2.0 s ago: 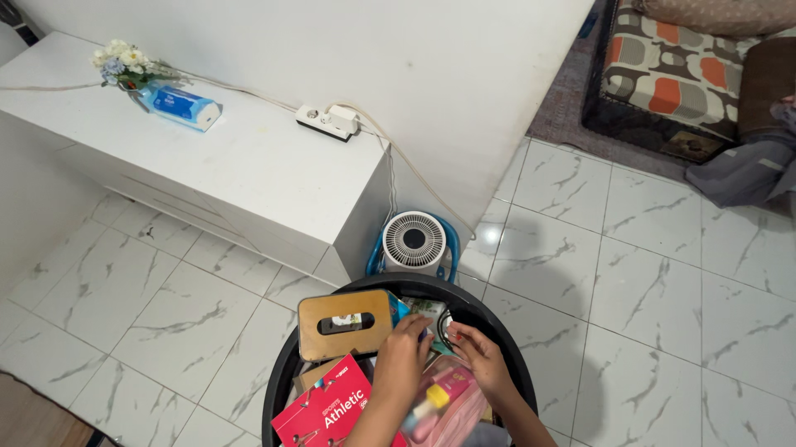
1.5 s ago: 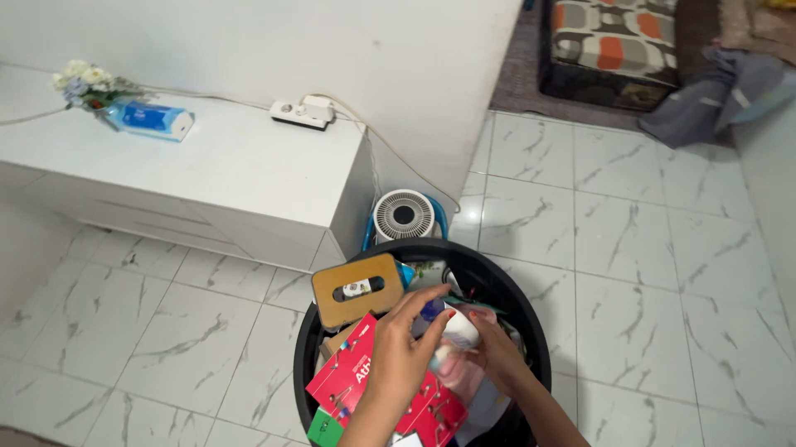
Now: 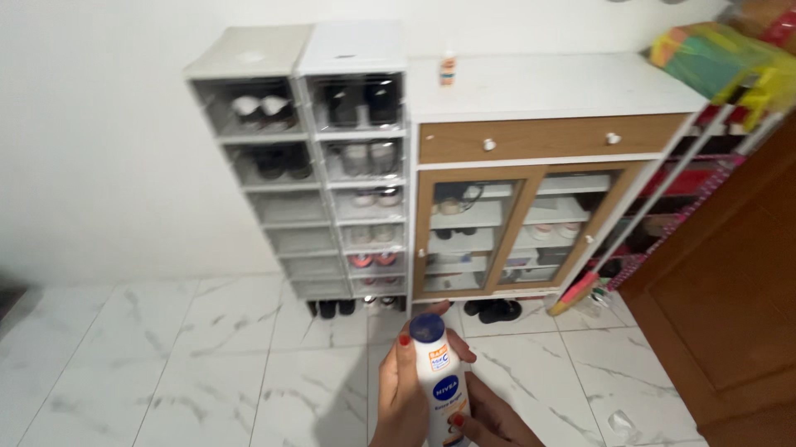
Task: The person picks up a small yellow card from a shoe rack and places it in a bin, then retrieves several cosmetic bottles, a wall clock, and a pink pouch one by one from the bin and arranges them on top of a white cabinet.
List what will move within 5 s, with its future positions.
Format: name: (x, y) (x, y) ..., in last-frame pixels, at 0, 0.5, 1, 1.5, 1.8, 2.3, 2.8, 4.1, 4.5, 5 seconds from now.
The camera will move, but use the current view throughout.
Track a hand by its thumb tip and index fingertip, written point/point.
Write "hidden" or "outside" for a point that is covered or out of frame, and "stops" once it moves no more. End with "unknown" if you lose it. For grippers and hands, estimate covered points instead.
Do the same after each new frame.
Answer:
white Nivea lotion bottle with blue cap: (442, 385) (451, 173) (458, 79) (458, 29) (449, 32) (440, 41) (441, 39) (449, 38) (449, 38) hidden
left hand: (399, 330)/(439, 307) (436, 140)/(467, 144) (427, 64)/(440, 66) (434, 59)/(418, 46) (436, 79)/(422, 58) (435, 77)/(420, 58) (438, 66)/(421, 53) (476, 195)/(460, 174) (440, 284)/(412, 259) outside
right hand: (454, 413)/(436, 376) (454, 238)/(455, 215) (460, 119)/(462, 102) (459, 57)/(459, 55) (447, 56)/(449, 53) (441, 70)/(439, 66) (447, 68)/(447, 56) (524, 183)/(509, 180) (489, 253)/(466, 241) outside

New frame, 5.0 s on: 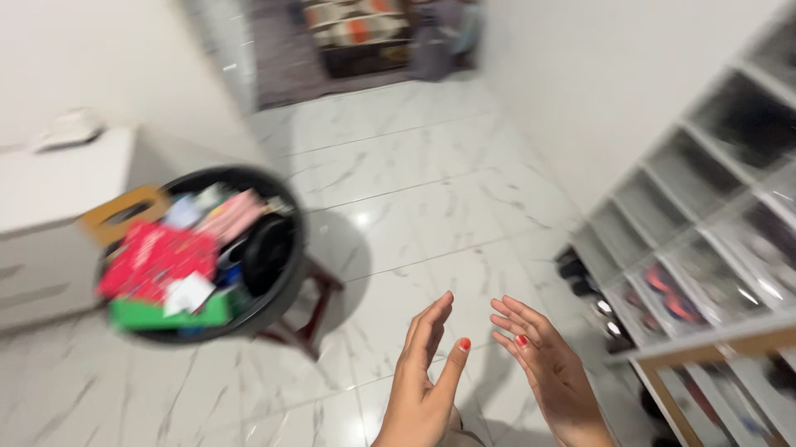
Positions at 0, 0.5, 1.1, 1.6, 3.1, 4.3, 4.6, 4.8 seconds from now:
black wall clock with red ring: (265, 253) (265, 253) (265, 253) (265, 253) (268, 233) (222, 134) (245, 129) (279, 136)
left hand: (464, 343)/(451, 296) (271, 299)/(249, 273) (203, 218)/(189, 207) (243, 225)/(247, 218) (254, 211)/(268, 213) (160, 124)/(171, 116) (191, 111)/(202, 104) (228, 107)/(240, 101)
right hand: (523, 340)/(509, 301) (345, 267)/(330, 251) (266, 178)/(260, 177) (277, 202)/(281, 198) (263, 211)/(277, 193) (278, 117)/(282, 116) (304, 116)/(307, 115) (340, 129)/(344, 127)

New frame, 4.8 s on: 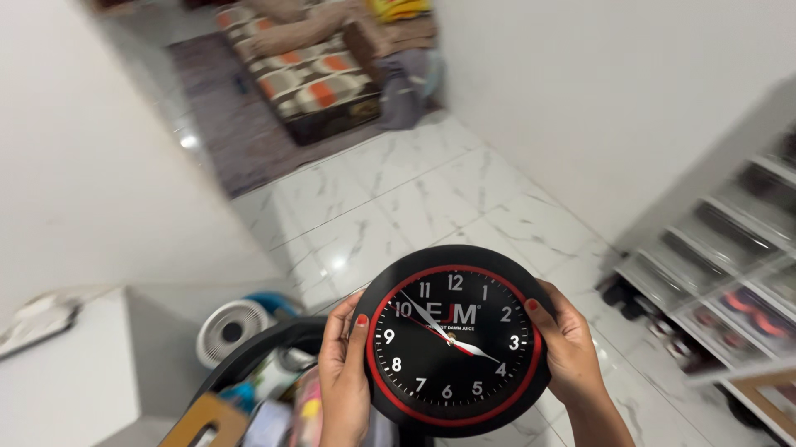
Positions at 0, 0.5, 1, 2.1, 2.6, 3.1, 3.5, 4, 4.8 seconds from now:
black wall clock with red ring: (453, 340) (735, 392) outside outside outside outside outside outside outside
left hand: (362, 318)/(367, 295) (658, 317)/(662, 296) outside outside outside outside outside outside outside
right hand: (533, 301)/(517, 285) outside outside outside outside outside outside outside outside

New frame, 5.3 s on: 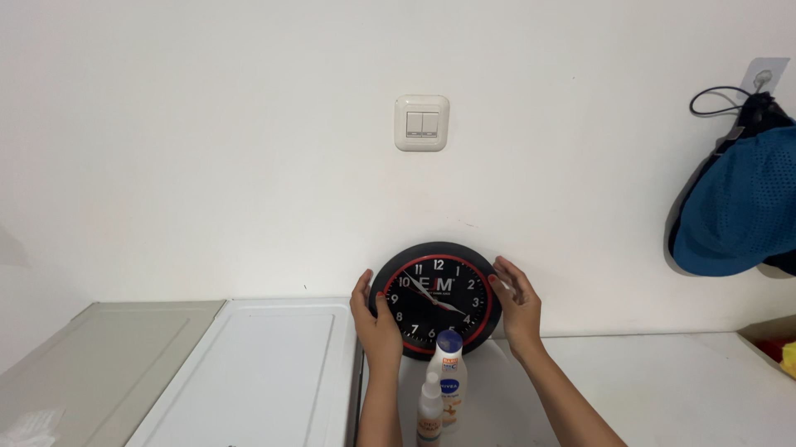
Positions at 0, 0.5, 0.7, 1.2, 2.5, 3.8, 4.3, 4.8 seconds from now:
left hand: (378, 296)/(368, 271) (384, 313)/(373, 288) (385, 322)/(373, 296) (384, 344)/(373, 311) unknown
right hand: (494, 280)/(498, 259) (485, 290)/(495, 267) (487, 292)/(494, 265) (497, 314)/(504, 283) unknown

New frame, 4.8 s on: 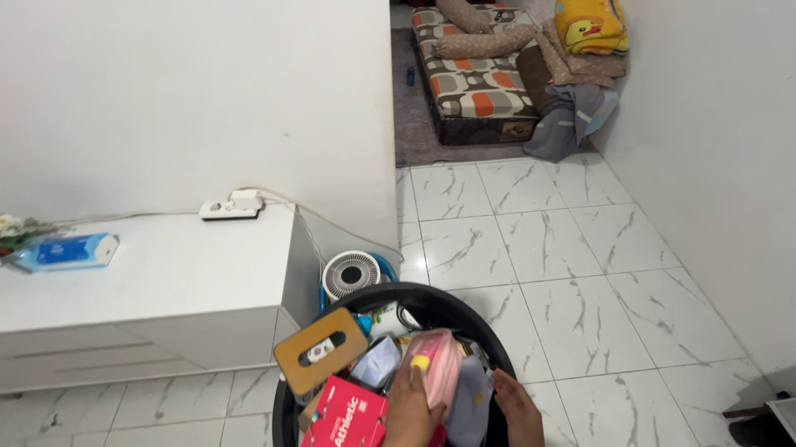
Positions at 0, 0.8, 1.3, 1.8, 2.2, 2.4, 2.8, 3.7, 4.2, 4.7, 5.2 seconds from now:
pink translucent zip pouch: (429, 369) (437, 357) (442, 320) (438, 335) (434, 322) (441, 310) (434, 336) outside outside outside outside
left hand: (442, 402)/(416, 363) (425, 361)/(418, 344) (407, 315)/(412, 301) (389, 302)/(402, 309) (377, 276)/(396, 291) (363, 283)/(386, 282) (377, 318)/(380, 308) (569, 427)/(578, 400) outside outside unknown
right hand: (502, 384)/(498, 371) (478, 357)/(469, 345) (499, 321)/(489, 308) (488, 308)/(476, 298) (492, 290)/(472, 284) (510, 279)/(480, 277) (501, 297)/(475, 297) outside outside unknown

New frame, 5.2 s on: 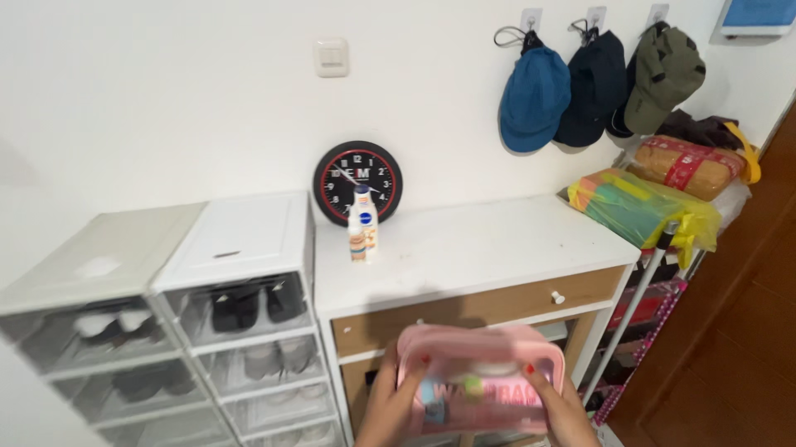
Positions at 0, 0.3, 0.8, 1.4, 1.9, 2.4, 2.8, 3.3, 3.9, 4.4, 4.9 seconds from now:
pink translucent zip pouch: (479, 382) (471, 272) (448, 217) (434, 205) (422, 206) (423, 204) (430, 202) (430, 202) (430, 202) hidden hidden
left hand: (423, 361)/(418, 340) (421, 244)/(420, 238) (412, 199)/(402, 192) (400, 192)/(390, 186) (404, 197)/(391, 181) (409, 209)/(396, 191) (409, 219)/(397, 202) (411, 268)/(399, 252) (360, 433)/(340, 406) unknown
right hand: (533, 370)/(529, 353) (513, 260)/(512, 251) (477, 208)/(476, 199) (453, 198)/(451, 189) (444, 204)/(446, 192) (444, 204)/(446, 191) (462, 194)/(470, 179) (479, 249)/(472, 238) (428, 319)/(404, 318) outside unknown

